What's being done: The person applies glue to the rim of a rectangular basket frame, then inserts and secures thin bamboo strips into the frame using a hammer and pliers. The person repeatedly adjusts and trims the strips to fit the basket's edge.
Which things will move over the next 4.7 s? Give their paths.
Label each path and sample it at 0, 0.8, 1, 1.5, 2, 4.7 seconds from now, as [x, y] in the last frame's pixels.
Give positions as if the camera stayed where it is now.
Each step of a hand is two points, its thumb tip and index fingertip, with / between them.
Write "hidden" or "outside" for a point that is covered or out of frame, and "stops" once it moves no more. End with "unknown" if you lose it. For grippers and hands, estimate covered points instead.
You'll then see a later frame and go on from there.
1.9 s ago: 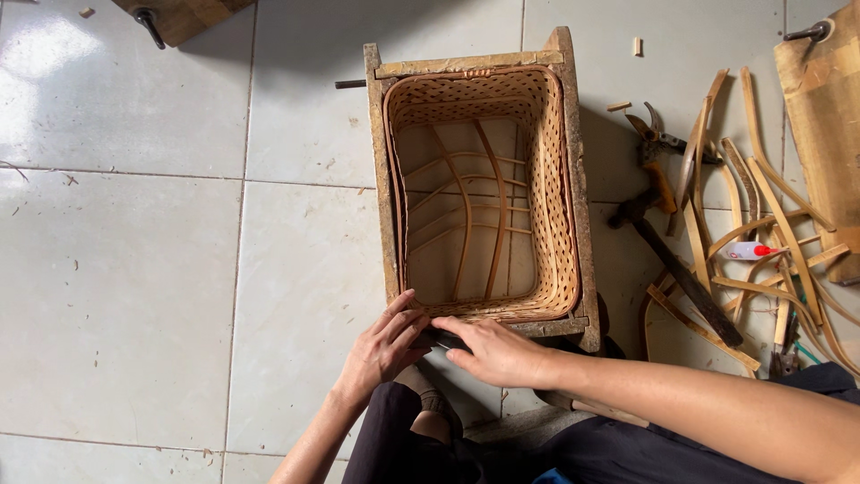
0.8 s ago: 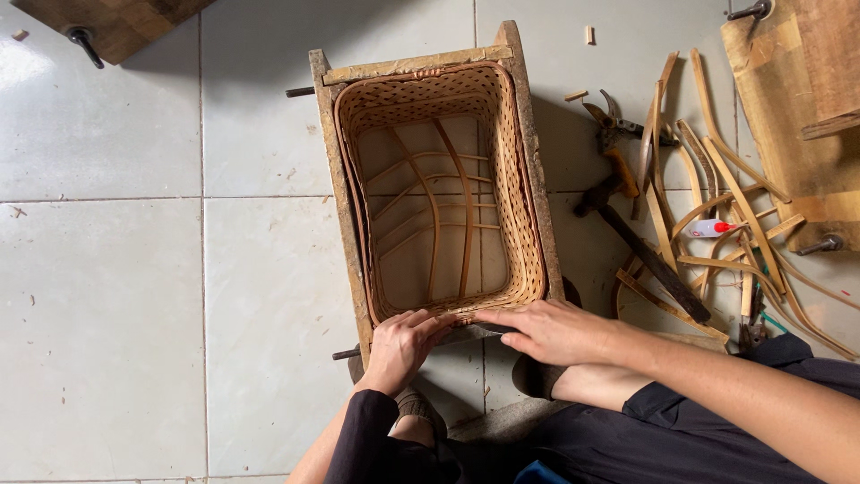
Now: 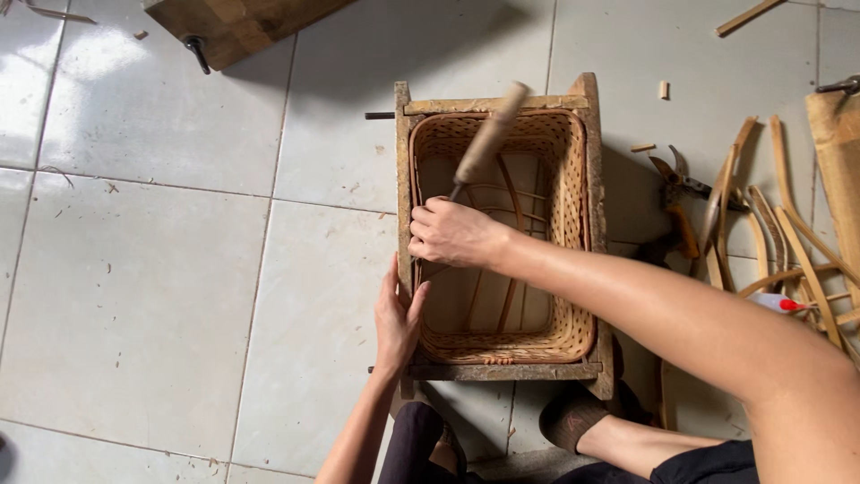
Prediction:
knife with wooden handle: [468, 172] [621, 210] [676, 315] [649, 327] [673, 298] hidden
left hand: [427, 284]/[396, 253] [498, 280]/[485, 234] [578, 287]/[566, 229] [585, 294]/[569, 241] [544, 240]/[562, 206] outside
right hand: [428, 246]/[435, 237] [561, 198]/[565, 207] [609, 234]/[609, 250] [599, 246]/[599, 255] [607, 209]/[605, 217] unknown

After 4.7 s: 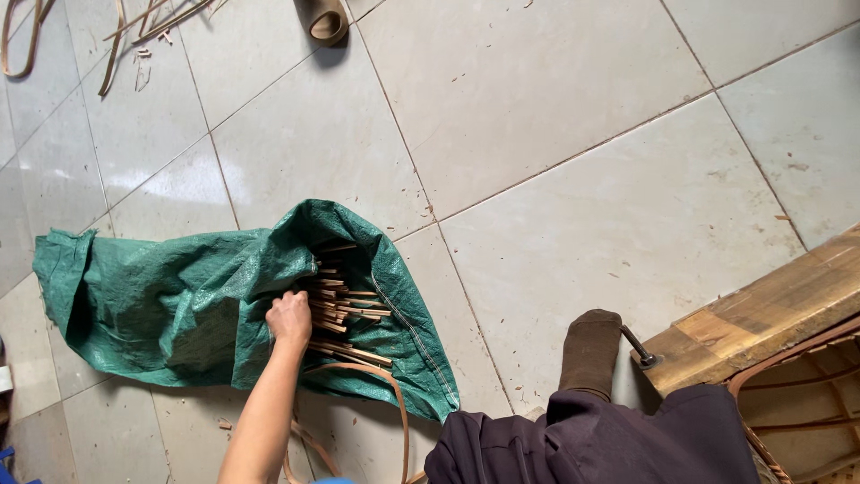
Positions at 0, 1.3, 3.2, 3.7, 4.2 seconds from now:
long thin bamboo rim strip: hidden [457, 310] [837, 422] outside [710, 458]
left hand: [298, 294]/[302, 299] [658, 332]/[684, 322] [606, 20]/outside outside outside

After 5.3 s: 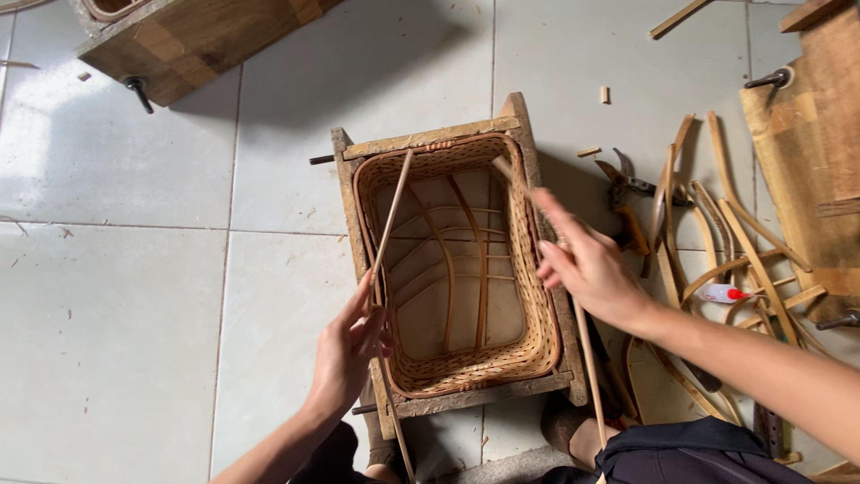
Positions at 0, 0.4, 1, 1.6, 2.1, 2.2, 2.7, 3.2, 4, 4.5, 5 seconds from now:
long thin bamboo rim strip: [395, 417] [483, 369] [482, 374] [472, 390] [473, 393] [470, 391] [469, 397] [470, 398] [474, 395] [475, 394] [481, 390]
left hand: [386, 316]/[375, 269] [379, 177]/[366, 115] [401, 186]/[407, 142] [399, 198]/[401, 148] [369, 195]/[369, 164] [375, 187]/[363, 159] [412, 132]/[415, 131] [435, 172]/[437, 168] [433, 165]/[434, 156] [438, 171]/[442, 147] [416, 433]/[422, 390]
right hand: [552, 251]/[538, 209] [557, 182]/[562, 136] [518, 198]/[524, 157] [504, 224]/[507, 179] [513, 230]/[517, 185] [512, 234]/[514, 188] [509, 237]/[506, 189] [511, 236]/[533, 174] [494, 161]/[537, 104] [498, 161]/[535, 110] [473, 148]/[485, 88]

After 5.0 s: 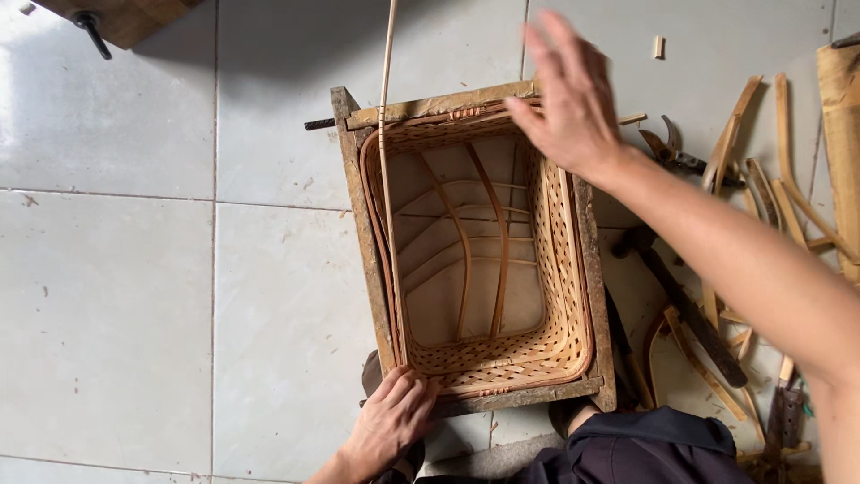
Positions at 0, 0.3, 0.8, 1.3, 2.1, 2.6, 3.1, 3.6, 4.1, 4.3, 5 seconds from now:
pruning shears with orange and black handles: [676, 161] [676, 161] [676, 161] [676, 161] [676, 161] [676, 161] [676, 161] [676, 161] [675, 170] [670, 175] [761, 127]
left hand: [429, 424]/[435, 380] [431, 417]/[438, 378] [433, 410]/[440, 380] [410, 177]/[331, 129] [373, 170]/[333, 119] [373, 173]/[328, 124] [414, 155]/[399, 103] [453, 135]/[451, 119] [453, 132]/[448, 124] [451, 131]/[447, 124] [461, 121]/[454, 116]
right hand: [501, 108]/[523, 31] [402, 61]/[394, 66] [464, 128]/[461, 119] [439, 133]/[433, 127] [490, 133]/[497, 115] [475, 126]/[488, 119] [466, 122]/[484, 116] [467, 117]/[480, 113] [651, 176]/[694, 131] [655, 206]/[694, 147] [741, 170]/[703, 141]

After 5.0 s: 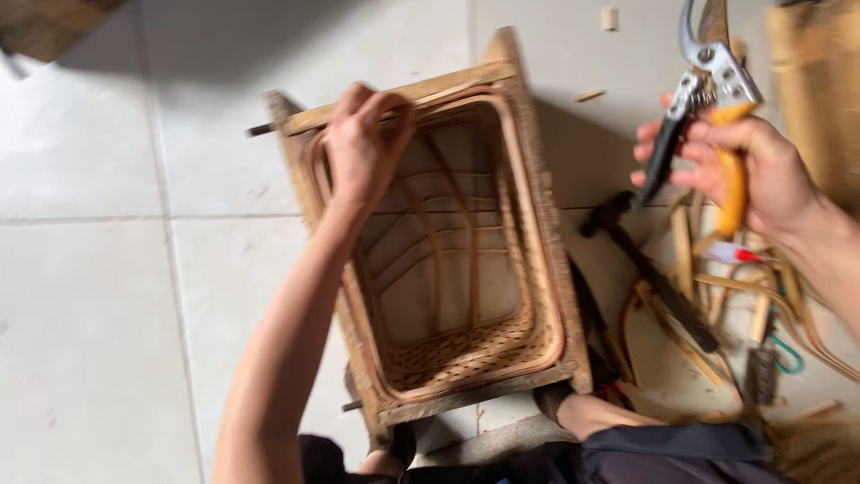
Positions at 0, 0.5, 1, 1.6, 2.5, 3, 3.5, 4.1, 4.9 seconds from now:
pruning shears with orange and black handles: [709, 91] [466, 202] [441, 162] [440, 160] [442, 158] [597, 97] [591, 128] stops
left hand: [409, 108]/[402, 103] [415, 106]/[409, 100] [410, 105]/[404, 99] [400, 105]/[399, 92] [393, 108]/[383, 96] [411, 111]/[421, 98] [403, 120]/[400, 88] [411, 134]/[412, 119] [419, 147]/[416, 132]
right hand: [694, 138]/[657, 110] [463, 240]/[474, 225] [436, 195]/[447, 171] [434, 192]/[446, 164] [427, 174]/[456, 181] [582, 110]/[601, 94] [451, 84]/[450, 83] [436, 121]/[432, 119] [437, 122]/[434, 124]

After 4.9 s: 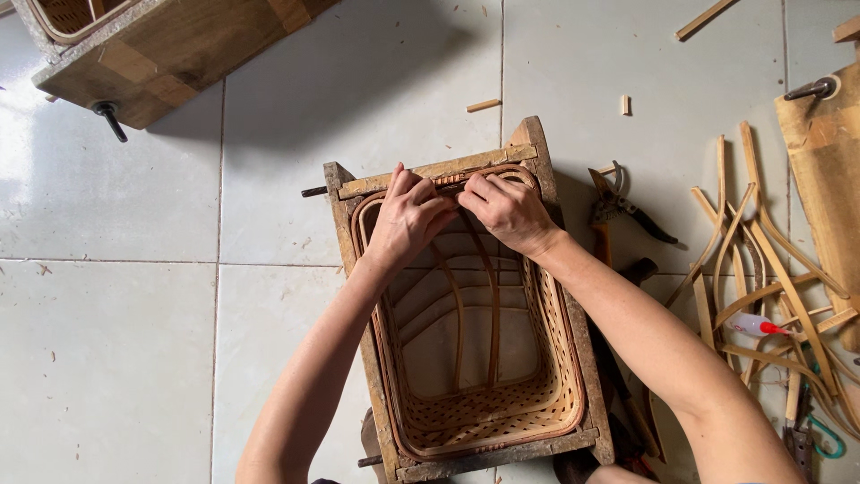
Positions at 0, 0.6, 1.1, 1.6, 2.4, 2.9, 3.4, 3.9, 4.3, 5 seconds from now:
left hand: [451, 216]/[449, 203] [453, 215]/[451, 202] [454, 214]/[451, 201] [453, 215]/[450, 201] [451, 214]/[448, 202] [452, 209]/[452, 200] [455, 200]/[450, 193] stops
right hand: [469, 195]/[465, 197] [469, 194]/[464, 195] [518, 179]/[515, 170] [467, 194]/[459, 195] [468, 196]/[460, 194] [492, 194]/[497, 176] [425, 313]/[434, 313] [405, 435]/[435, 420] [410, 454]/[425, 437] [385, 332]/[406, 334]

